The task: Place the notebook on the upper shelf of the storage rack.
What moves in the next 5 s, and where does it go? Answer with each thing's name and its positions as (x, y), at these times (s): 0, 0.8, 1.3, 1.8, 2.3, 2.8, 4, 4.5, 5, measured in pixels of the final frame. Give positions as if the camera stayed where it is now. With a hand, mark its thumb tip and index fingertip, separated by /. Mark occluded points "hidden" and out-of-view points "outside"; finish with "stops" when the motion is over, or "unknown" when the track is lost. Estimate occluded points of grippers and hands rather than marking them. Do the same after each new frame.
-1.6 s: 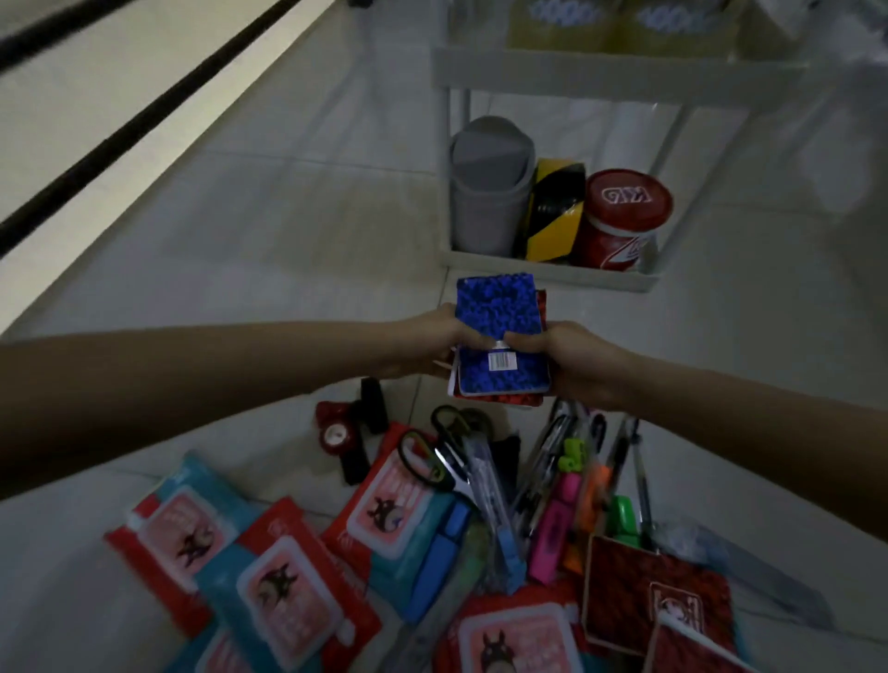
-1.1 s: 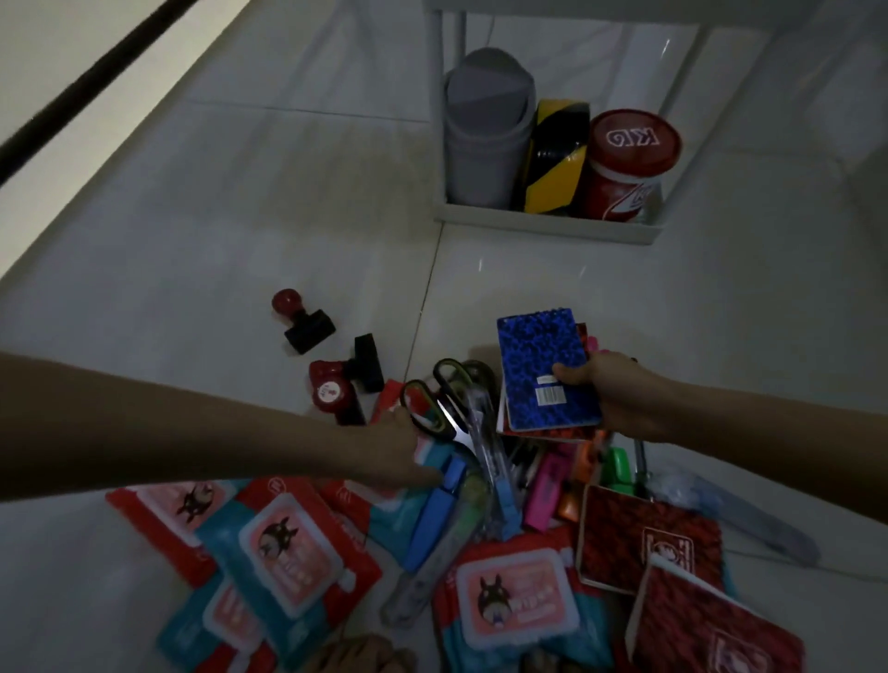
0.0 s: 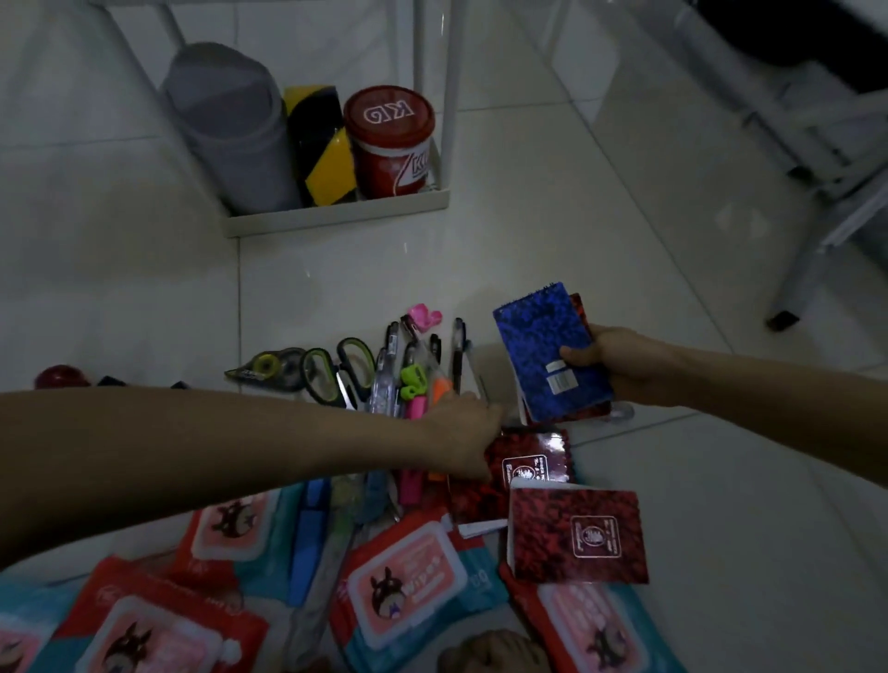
blue and red notebook stack: (552, 354) (510, 312) (568, 315) (619, 328) (556, 240) (498, 170) (372, 240) (358, 152) outside
red patterned spiral notebook: (516, 469) (463, 298) (526, 309) (576, 324) (511, 227) hidden (367, 242) (350, 142) outside
dark red spiral notebook: (577, 534) (577, 534) (577, 534) (568, 544) (431, 353) (419, 169) (368, 269) (351, 191) hidden
left hand: (495, 467)/(493, 410) (459, 309)/(465, 303) (524, 383)/(529, 430) (545, 492)/(537, 483) (419, 344)/(418, 351) (416, 177)/(425, 163) (381, 289)/(347, 232) (366, 202)/(330, 146) unknown
right hand: (553, 353)/(539, 347) (496, 290)/(473, 303) (529, 307)/(538, 305) (577, 327)/(579, 323) (519, 236)/(507, 234) (455, 174)/(437, 182) (359, 292)/(384, 255) (325, 205)/(361, 158) unknown

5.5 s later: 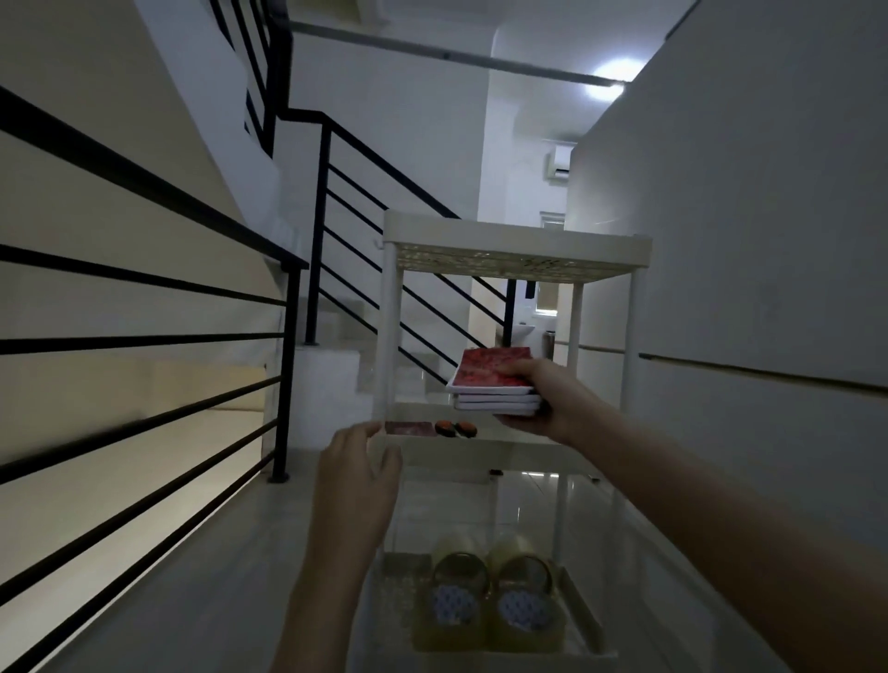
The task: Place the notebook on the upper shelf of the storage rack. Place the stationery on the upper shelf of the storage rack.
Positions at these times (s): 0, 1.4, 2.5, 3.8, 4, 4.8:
blue and red notebook stack: (495, 404) (411, 418) (399, 422) hidden hidden hidden
dark red spiral notebook: (493, 370) (412, 410) (399, 417) hidden hidden hidden
left hand: (391, 436)/(379, 408) (404, 517)/(377, 447) (407, 518)/(387, 452) outside outside outside
right hand: (495, 377)/(496, 378) (405, 410)/(427, 416) (392, 392)/(375, 420) outside outside outside

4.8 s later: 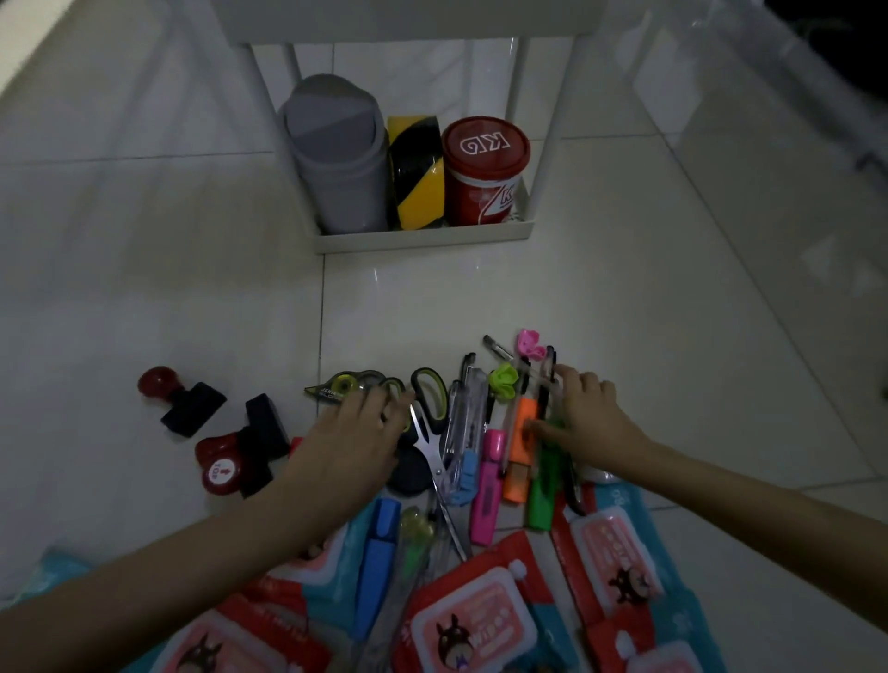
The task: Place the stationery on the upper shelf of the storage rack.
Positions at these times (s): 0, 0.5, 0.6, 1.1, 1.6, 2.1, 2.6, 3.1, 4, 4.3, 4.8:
utility knife in clear wrapper: hidden (638, 468) (638, 468) (591, 451) (628, 442) (529, 407) (379, 410) (403, 425) (313, 397) (332, 412) (304, 403)
blue utility knife in wrapper: (466, 437) (466, 437) (466, 437) (472, 397) (505, 400) (505, 400) (464, 414) (476, 421) (345, 395) (359, 413) (349, 415)
black and green scissors: (425, 434) (425, 434) (425, 434) (425, 434) (425, 434) (425, 434) (425, 434) (425, 434) (421, 436) (424, 415) (393, 391)
left hand: (368, 495)/(383, 404) (382, 528)/(446, 468) (370, 544)/(439, 463) (356, 541)/(410, 457) (394, 622)/(440, 572) (515, 398)/(539, 412) (404, 367)/(417, 384) (435, 368)/(439, 407) (366, 374)/(367, 371) (386, 379)/(384, 379) (410, 365)/(448, 390)
right hand: (523, 422)/(551, 361) (548, 413)/(563, 425) (547, 409)/(569, 427) (580, 471)/(600, 423) (606, 440)/(606, 394) (502, 350)/(512, 370) (450, 401)/(456, 376) (451, 400)/(468, 378) (433, 479)/(454, 449) (437, 471)/(461, 478) (386, 426)/(406, 452)

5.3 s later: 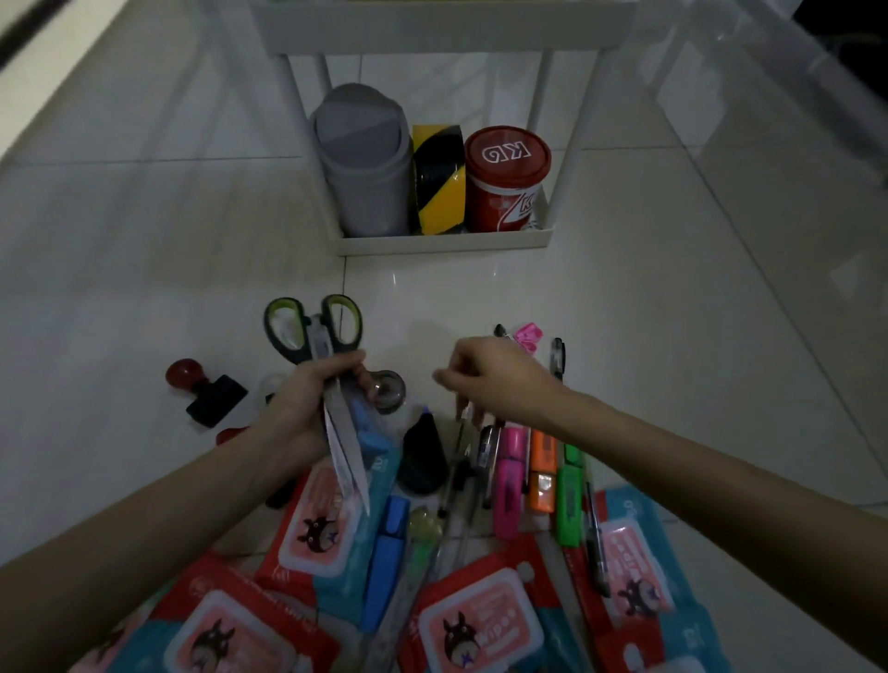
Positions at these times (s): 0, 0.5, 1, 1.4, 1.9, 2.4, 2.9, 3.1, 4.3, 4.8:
utility knife in clear wrapper: (297, 389) (271, 379) (148, 379) (43, 448) (247, 375) (318, 397) (350, 460) (351, 475) (354, 417) (327, 5)
blue utility knife in wrapper: (361, 409) (292, 389) (184, 431) (29, 534) (250, 465) (348, 484) (364, 537) (369, 552) (383, 455) outside
black and green scissors: (325, 364) (262, 341) (165, 347) (31, 430) (273, 359) (363, 388) (390, 465) (386, 464) (362, 365) outside
green utility knife in wrapper: (408, 583) (408, 583) (408, 583) (408, 583) (408, 583) (408, 583) (408, 583) (408, 583) (401, 374) outside
red and teal wipes pack: (480, 622) (480, 622) (480, 622) (480, 622) (462, 624) (479, 551) (483, 561) (483, 561) (483, 561) hidden
pink highlighter: (509, 482) (509, 482) (509, 482) (509, 482) (498, 469) (518, 436) (518, 436) (518, 436) (518, 436) hidden
green highlighter: (570, 497) (570, 497) (570, 497) (570, 497) (570, 497) (570, 497) (608, 501) (607, 492) (607, 492) hidden
left hand: (370, 352)/(367, 371) (301, 315)/(291, 330) (196, 343)/(203, 346) (86, 449)/(144, 416) (294, 358)/(287, 362) (378, 398)/(390, 400) (402, 502)/(412, 472) (406, 487)/(410, 469) (389, 363)/(414, 372) unknown
right hand: (431, 370)/(447, 380) (485, 441)/(483, 377) (425, 448)/(410, 400) (363, 598)/(335, 461) (499, 612)/(428, 527) (547, 610)/(497, 478) (586, 542)/(611, 444) (484, 521)/(479, 454) (413, 409)/(415, 421) (419, 274)/(429, 261)

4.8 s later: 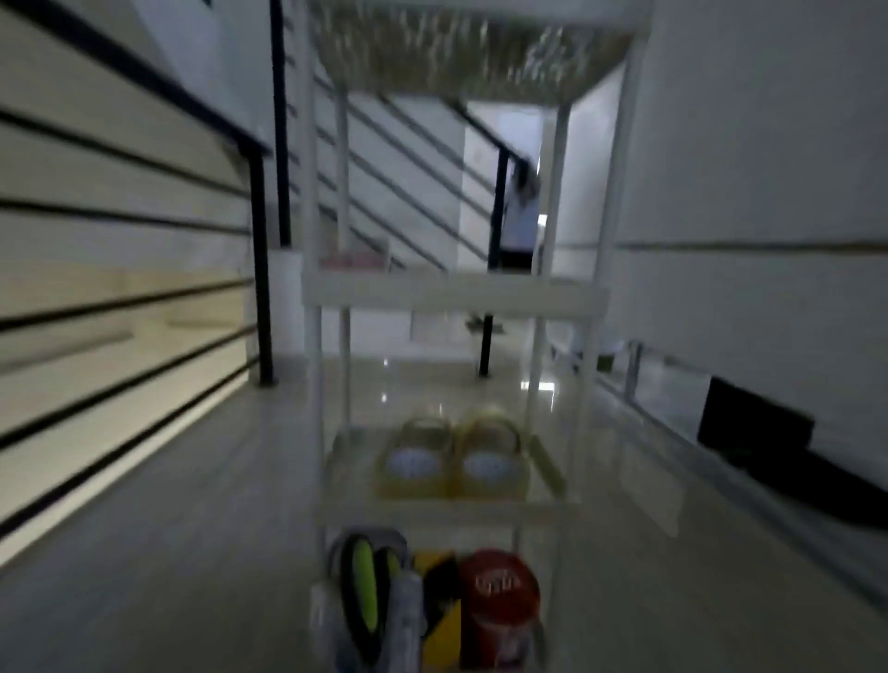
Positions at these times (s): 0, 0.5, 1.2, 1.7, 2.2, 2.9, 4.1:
utility knife in clear wrapper: (373, 599) (422, 263) hidden hidden (419, 270) (402, 265) (429, 266)
blue utility knife in wrapper: (412, 617) (446, 259) hidden hidden (439, 271) (426, 266) (452, 267)
black and green scissors: (377, 518) (409, 182) hidden hidden hidden hidden hidden
green utility knife in wrapper: (423, 576) (461, 189) (449, 250) (460, 258) (470, 266) (480, 264) (480, 264)
right hand: outside (525, 137)/(501, 197) (604, 257)/(594, 259) (626, 239)/(620, 241) (578, 242)/(568, 243) (590, 239)/(578, 245) (647, 184)/(632, 191)

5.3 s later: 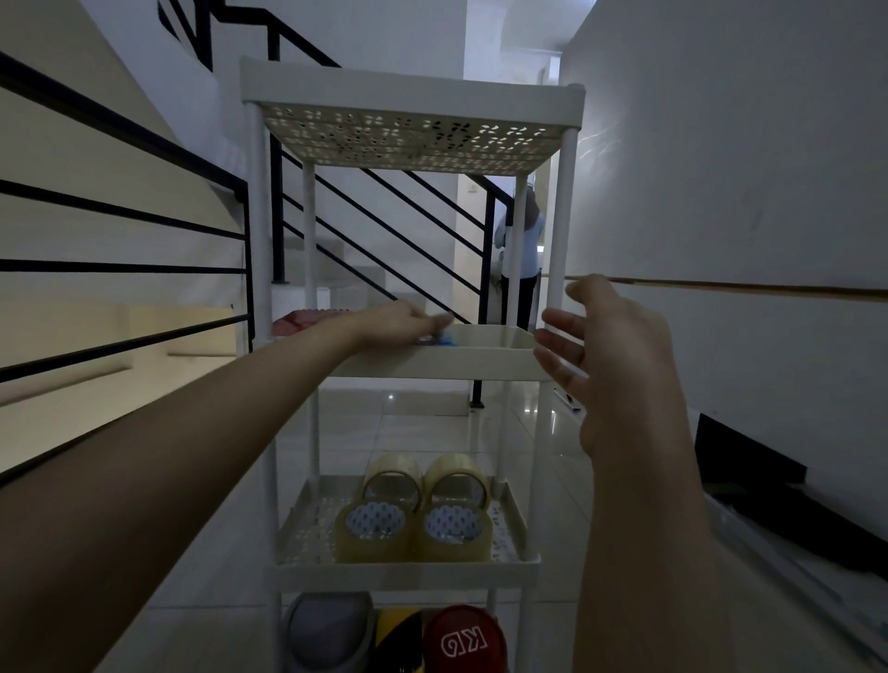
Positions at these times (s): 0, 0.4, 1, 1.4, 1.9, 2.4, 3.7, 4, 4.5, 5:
black and green scissors: hidden hidden hidden hidden hidden hidden (421, 271) (414, 305) (418, 311) (431, 332)
left hand: (449, 316)/(440, 338) (432, 296)/(417, 334) (459, 324)/(443, 336) (408, 327)/(401, 337) (398, 336)/(392, 334) (420, 331)/(414, 329) (374, 196)/(390, 198) (394, 270)/(395, 280) (350, 269)/(362, 268) (367, 327)/(378, 329)
right hand: (565, 280)/(557, 280) (573, 271)/(568, 274) (562, 268)/(553, 277) (557, 266)/(559, 276) (559, 256)/(549, 260) (567, 258)/(559, 264) (571, 272)/(560, 273) (568, 272)/(557, 272) (561, 281)/(552, 281) (553, 287)/(549, 286)

